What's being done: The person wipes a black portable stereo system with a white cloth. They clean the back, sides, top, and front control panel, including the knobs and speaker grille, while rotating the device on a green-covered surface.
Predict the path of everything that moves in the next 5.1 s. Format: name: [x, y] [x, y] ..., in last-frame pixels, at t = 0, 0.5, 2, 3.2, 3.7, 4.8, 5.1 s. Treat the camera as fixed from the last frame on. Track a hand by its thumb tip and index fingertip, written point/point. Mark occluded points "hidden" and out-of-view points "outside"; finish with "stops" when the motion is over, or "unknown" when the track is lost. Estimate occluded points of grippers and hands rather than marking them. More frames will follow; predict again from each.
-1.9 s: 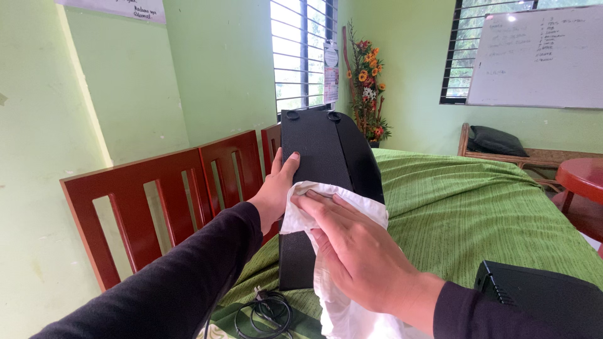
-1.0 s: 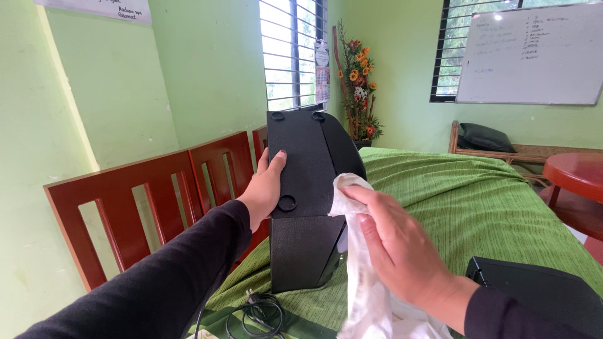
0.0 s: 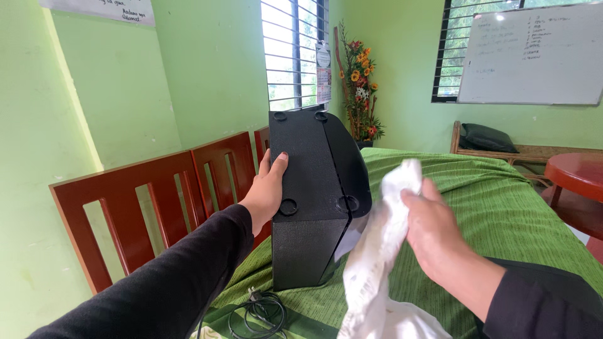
white cloth: [380, 252] [367, 270] [392, 247] [372, 269] [374, 268] [377, 273] [379, 275]
left hand: [283, 155]/[265, 151] [285, 156]/[268, 153] [290, 166]/[265, 157] [284, 159]/[260, 156] [282, 159]/[264, 155] [288, 178]/[262, 181] [291, 185]/[263, 184]
right hand: [402, 190]/[394, 176] [382, 206]/[365, 207] [313, 144]/[322, 121] [385, 207]/[372, 202] [381, 196]/[365, 198] [390, 196]/[380, 196] [389, 196]/[388, 200]

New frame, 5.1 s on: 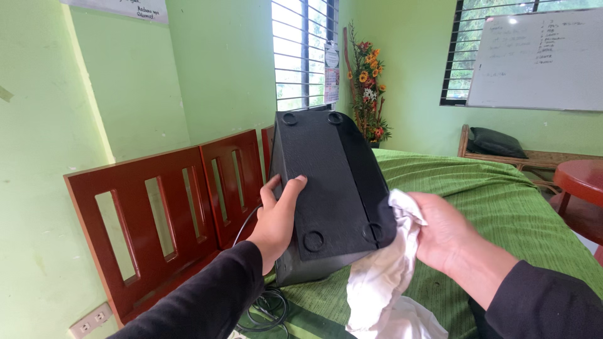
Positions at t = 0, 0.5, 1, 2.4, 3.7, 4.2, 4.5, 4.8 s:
black portable stereo: [330, 198] [354, 263] [340, 264] [330, 279] [328, 296] [346, 269] [347, 268] [335, 254]
white cloth: [386, 273] [437, 329] [402, 255] [349, 232] [333, 240] [340, 190] [349, 209] [378, 266]
left hand: [303, 181]/[273, 179] [259, 177]/[276, 230] [299, 226]/[300, 268] [267, 196]/[289, 216] [278, 203]/[314, 229] [311, 220]/[304, 228] [312, 218]/[290, 218] [314, 218]/[290, 217]
right hand: [399, 195]/[397, 199] [401, 213]/[374, 222] [389, 220]/[376, 226] [332, 282]/[318, 246] [340, 270]/[305, 238] [336, 172]/[323, 181] [362, 197]/[353, 200] [394, 305]/[375, 258]

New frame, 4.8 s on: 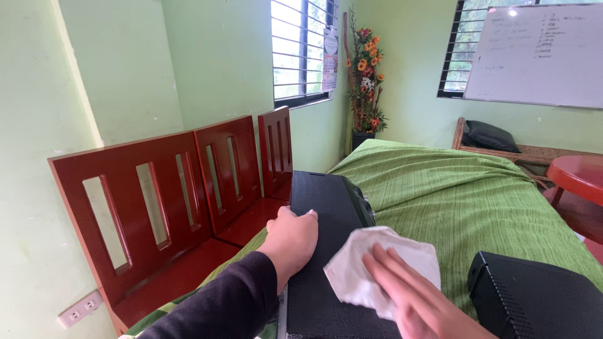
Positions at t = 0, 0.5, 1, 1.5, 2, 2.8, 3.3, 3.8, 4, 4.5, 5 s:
black portable stereo: [332, 250] [341, 285] [348, 274] [347, 274] [345, 298] [341, 266] [347, 268] [345, 275] [331, 283] [347, 266] [343, 272]
white cloth: [377, 264] [370, 245] [338, 180] [356, 210] [325, 275] [407, 248] [416, 260] [384, 211] [365, 238] [406, 249] [345, 202]
left hand: [311, 213]/[287, 211] [314, 213]/[290, 216] [313, 210]/[287, 214] [312, 209]/[281, 194] [360, 224]/[366, 211] [336, 211]/[325, 179] [334, 199]/[324, 167] [317, 210]/[337, 168] [314, 180]/[300, 159] [310, 173]/[299, 157] [317, 177]/[302, 161]
right hand: [393, 304]/[374, 255] [390, 271]/[371, 240] [331, 176]/[332, 171] [365, 210]/[357, 200] [337, 269]/[325, 266] [307, 187]/[297, 176] [302, 190]/[293, 172] [330, 197]/[322, 181] [337, 247]/[330, 217] [327, 175]/[321, 169] [347, 198]/[338, 191]

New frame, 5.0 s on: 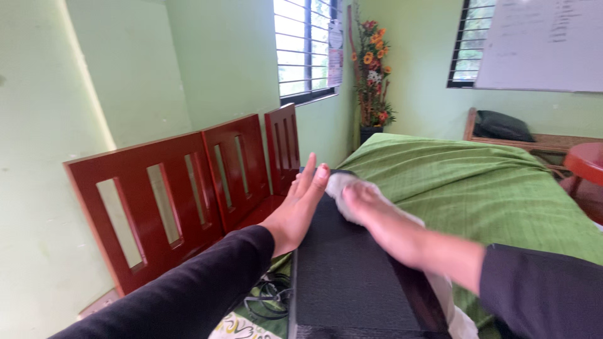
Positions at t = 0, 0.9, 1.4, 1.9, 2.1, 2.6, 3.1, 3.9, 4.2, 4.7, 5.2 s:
black portable stereo: [353, 266] [356, 264] [353, 266] [348, 292] [354, 281] [353, 264] [352, 258] [354, 260] [354, 259] [346, 265] [356, 264]
white cloth: [353, 196] [338, 176] [357, 204] [347, 222] [319, 216] [429, 260] [429, 257] [428, 252] [365, 175] [381, 219] [346, 166]
left hand: [323, 171]/[308, 156] [315, 164]/[308, 153] [316, 168]/[309, 156] [270, 157]/[289, 169] [254, 152]/[297, 174] [320, 178]/[289, 166] [294, 162]/[296, 179] [311, 166]/[286, 172] [311, 166]/[291, 175] [310, 165]/[291, 178] [313, 168]/[292, 183]
right hand: [355, 192]/[345, 185] [338, 163]/[328, 169] [367, 194]/[355, 188] [310, 243]/[282, 200] [302, 210]/[284, 204] [320, 184]/[309, 178] [321, 173]/[319, 164] [317, 170]/[310, 168] [364, 161]/[345, 165] [382, 236]/[376, 214] [334, 171]/[340, 164]

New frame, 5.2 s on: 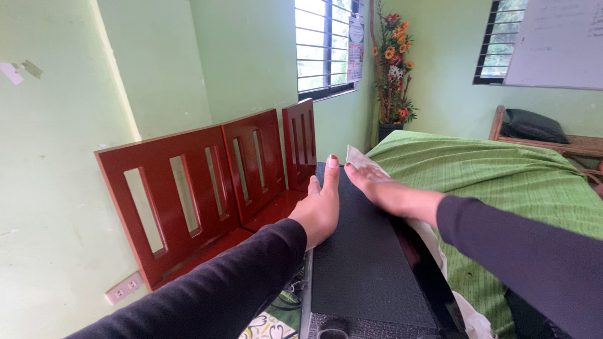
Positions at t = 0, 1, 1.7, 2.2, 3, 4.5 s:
black portable stereo: [369, 259] [362, 252] [355, 247] [363, 210] [316, 236] [309, 233]
white cloth: [363, 162] [454, 254] [418, 242] [439, 232] [407, 249] [412, 251]
left hand: [330, 162]/[309, 177] [339, 184]/[321, 193] [338, 195]/[326, 219] [338, 181]/[322, 147] [243, 148]/[246, 141] [246, 155]/[271, 176]
right hand: [351, 166]/[356, 160] [470, 230]/[440, 236] [411, 201]/[392, 213] [453, 141]/[428, 141] [428, 190]/[394, 202] [392, 160]/[378, 145]

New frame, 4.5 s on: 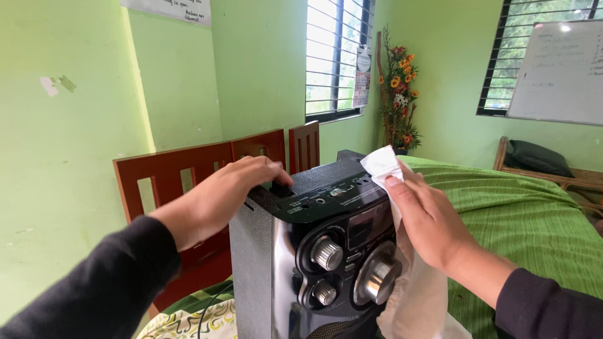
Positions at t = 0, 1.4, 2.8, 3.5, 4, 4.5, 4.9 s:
black portable stereo: [316, 247] [314, 246] [303, 249] [315, 242] [303, 245] [305, 243] [297, 246]
white cloth: [413, 268] [402, 273] [376, 208] [401, 267] [394, 271] [397, 245] [388, 247]
left hand: [261, 171]/[282, 191] [272, 184]/[282, 181] [267, 153]/[284, 165] [297, 159]/[302, 166] [272, 147]/[286, 154] [261, 144]/[281, 153] [258, 140]/[277, 151]
right hand: [395, 181]/[382, 167] [384, 183]/[363, 185] [320, 207]/[300, 189] [378, 146]/[368, 150] [339, 156]/[329, 152] [424, 149]/[400, 147] [324, 243]/[311, 216]

